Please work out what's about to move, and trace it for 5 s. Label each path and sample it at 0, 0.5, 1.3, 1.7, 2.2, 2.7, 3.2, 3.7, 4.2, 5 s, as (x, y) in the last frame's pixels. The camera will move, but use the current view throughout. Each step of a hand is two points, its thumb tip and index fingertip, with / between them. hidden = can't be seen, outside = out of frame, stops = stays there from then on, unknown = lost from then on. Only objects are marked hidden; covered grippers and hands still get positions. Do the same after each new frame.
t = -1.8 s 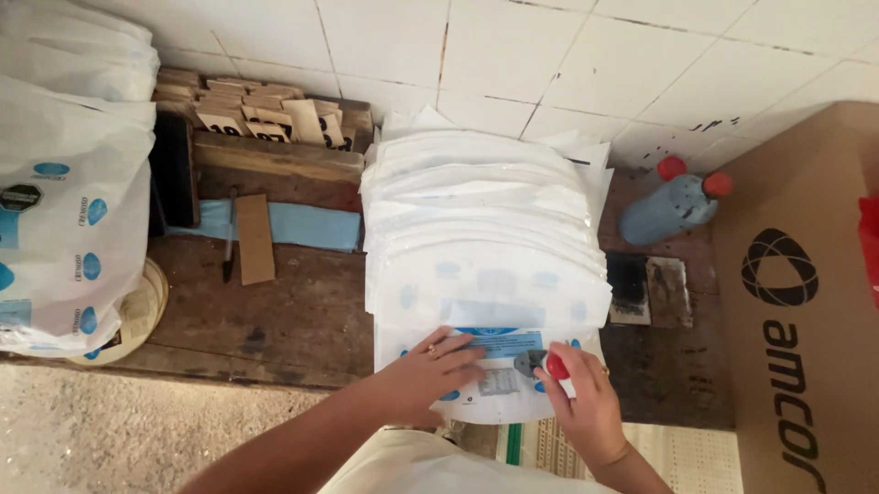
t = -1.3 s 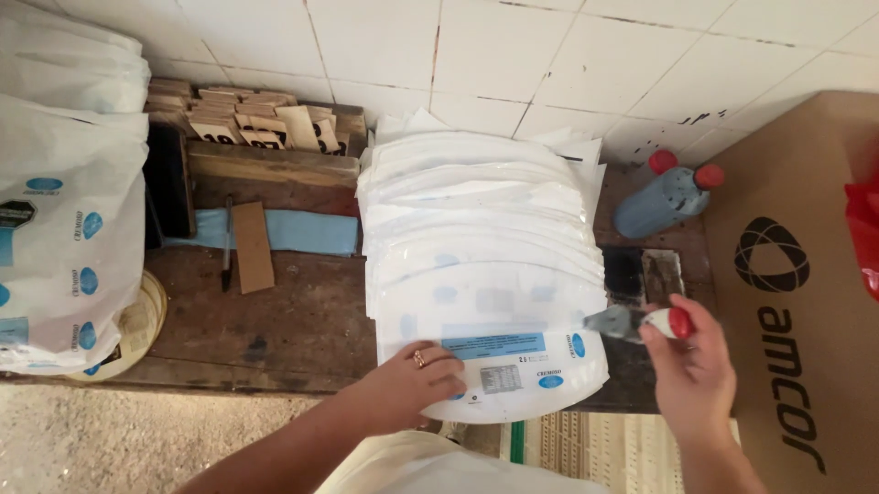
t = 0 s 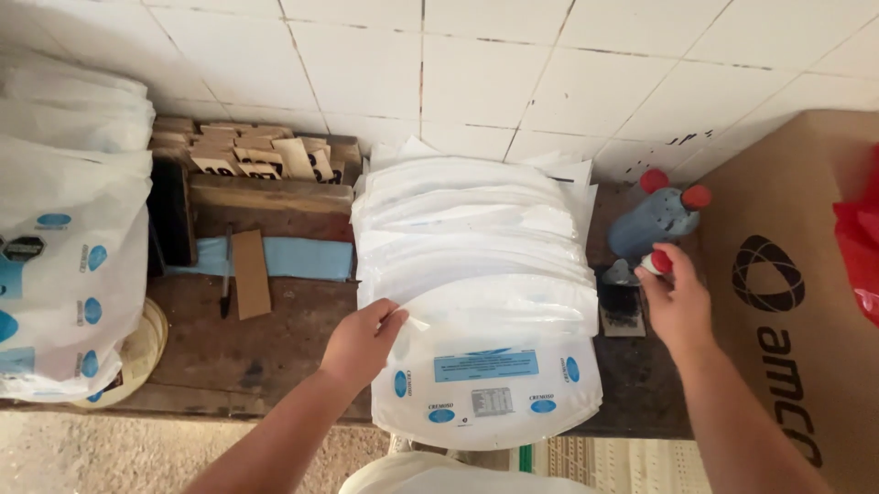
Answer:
grey hand stamp with red-and-white handle: (636, 269) (579, 366) (616, 350) (688, 311) (638, 278) (654, 284) (528, 389) (653, 382) (654, 294) (650, 281)
left hand: (401, 321)/(399, 318) (404, 281)/(413, 288) (450, 413)/(453, 418) (422, 305)/(422, 313) (460, 367)/(469, 311) (463, 364)/(468, 311) (457, 367)/(475, 333) (448, 446)/(452, 438) (421, 444)/(442, 424) (438, 412)/(437, 413)
right hand: (637, 272)/(657, 247) (585, 373)/(595, 342) (634, 353)/(650, 322) (692, 320)/(718, 295) (637, 281)/(658, 259) (663, 293)/(691, 268) (527, 402)/(539, 372) (667, 398)/(695, 362) (662, 300)/(680, 276) (656, 285)/(677, 264)

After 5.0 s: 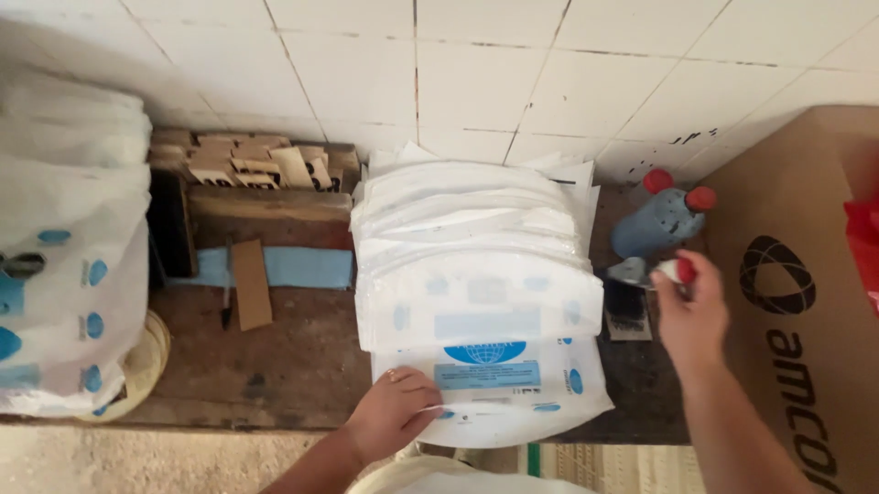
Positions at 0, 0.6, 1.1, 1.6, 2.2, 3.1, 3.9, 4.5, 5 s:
grey hand stamp with red-and-white handle: (651, 273) (516, 365) (576, 392) (569, 424) (519, 358) (621, 300) (550, 330) (460, 394) (588, 455)
left hand: (439, 409)/(439, 410) (422, 283)/(443, 261) (455, 425)/(461, 422) (432, 280)/(429, 287) (465, 413)/(485, 352) (433, 414)/(453, 390) (416, 289)/(407, 312) (432, 440)/(462, 401) (444, 415)/(439, 405)
right hand: (657, 277)/(679, 256) (539, 379)/(550, 352) (652, 366)/(669, 338) (610, 398)/(627, 357) (556, 340)/(568, 306) (633, 287)/(648, 260) (652, 323)/(689, 293) (571, 348)/(588, 314) (655, 403)/(675, 376)

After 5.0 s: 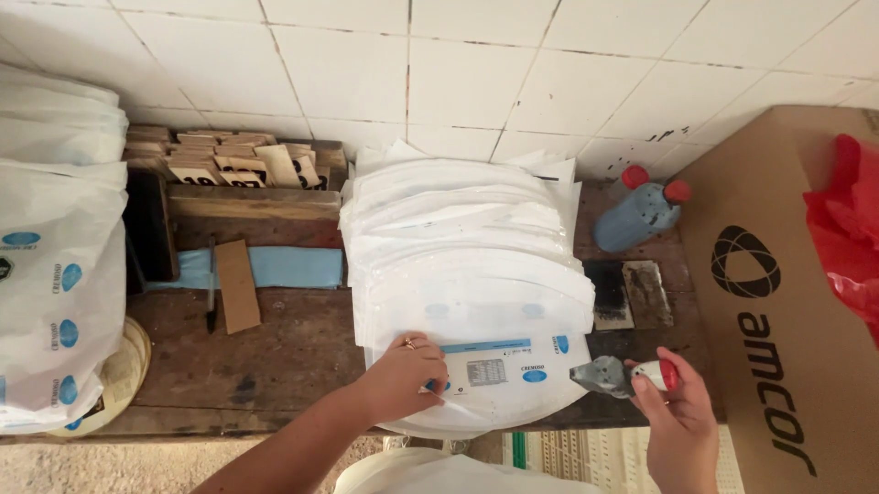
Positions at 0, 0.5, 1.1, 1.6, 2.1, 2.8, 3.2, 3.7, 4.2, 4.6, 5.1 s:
grey hand stamp with red-and-white handle: (622, 376) (622, 390) (641, 392) (699, 417) stops
single white-and-blue cheese bag: hidden hidden (472, 351) (501, 360) (482, 351) (531, 352) (510, 342) (460, 338) (454, 385) (502, 403) (529, 360)
left hand: (437, 404)/(433, 394) (443, 368)/(439, 377) (430, 303)/(426, 305) (434, 330)/(434, 330) (432, 349)/(433, 344) (429, 322)/(440, 317) (397, 256)/(405, 247) (329, 309)/(348, 318) (473, 388)/(464, 362) (488, 417)/(480, 410) (316, 357)/(322, 340)
right hand: (640, 377)/(657, 353) (634, 385)/(649, 362) (666, 370)/(663, 369) (635, 327)/(662, 301) (474, 340)/(453, 327) (602, 410)/(596, 350) (598, 354)/(650, 352) (580, 349)/(572, 376) (489, 416)/(529, 311) (531, 375)/(528, 353) (602, 377)/(568, 361)

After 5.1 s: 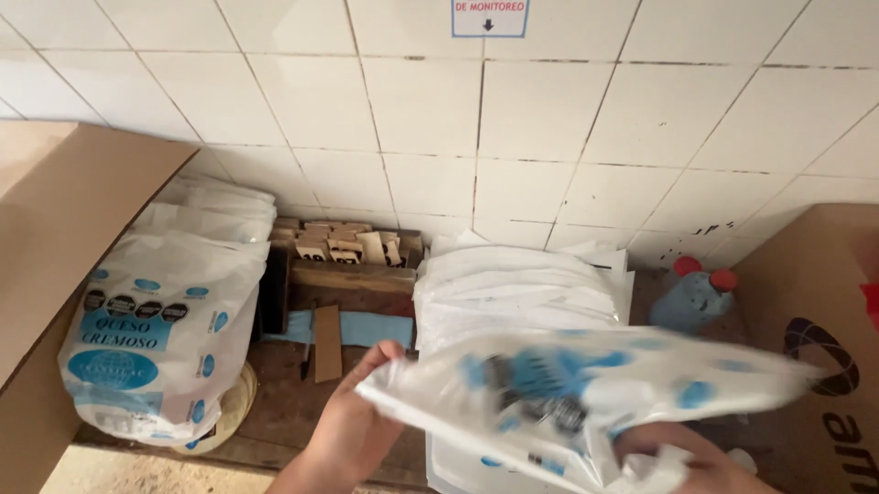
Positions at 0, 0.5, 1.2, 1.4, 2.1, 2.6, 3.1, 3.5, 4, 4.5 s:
folded bundle of white cheese bags: (516, 298) (516, 298) (505, 306) (516, 310) (438, 280) (454, 334) (365, 315) (469, 311) (457, 330) (401, 328)
single white-and-blue cheese bag: (577, 398) (315, 377) (323, 406) (339, 400) (339, 400) (339, 400) (303, 413) (304, 405) (374, 401) (349, 402)
left hand: (401, 385)/(406, 374) (370, 435)/(320, 393) (441, 447)/(463, 434) (443, 394)/(458, 394) (431, 445)/(477, 419) outside/(487, 450) (396, 443)/(346, 392) (375, 415)/(375, 425) (397, 396)/(431, 375) (380, 410)/(375, 383)
right hand: (667, 456)/(633, 441) (531, 430)/(520, 379) (542, 370)/(523, 342) (539, 368)/(533, 343) (570, 449)/(555, 399) (553, 464)/(480, 397) (492, 445)/(486, 442) (562, 405)/(573, 358) (549, 412)/(568, 347) (481, 417)/(477, 384)

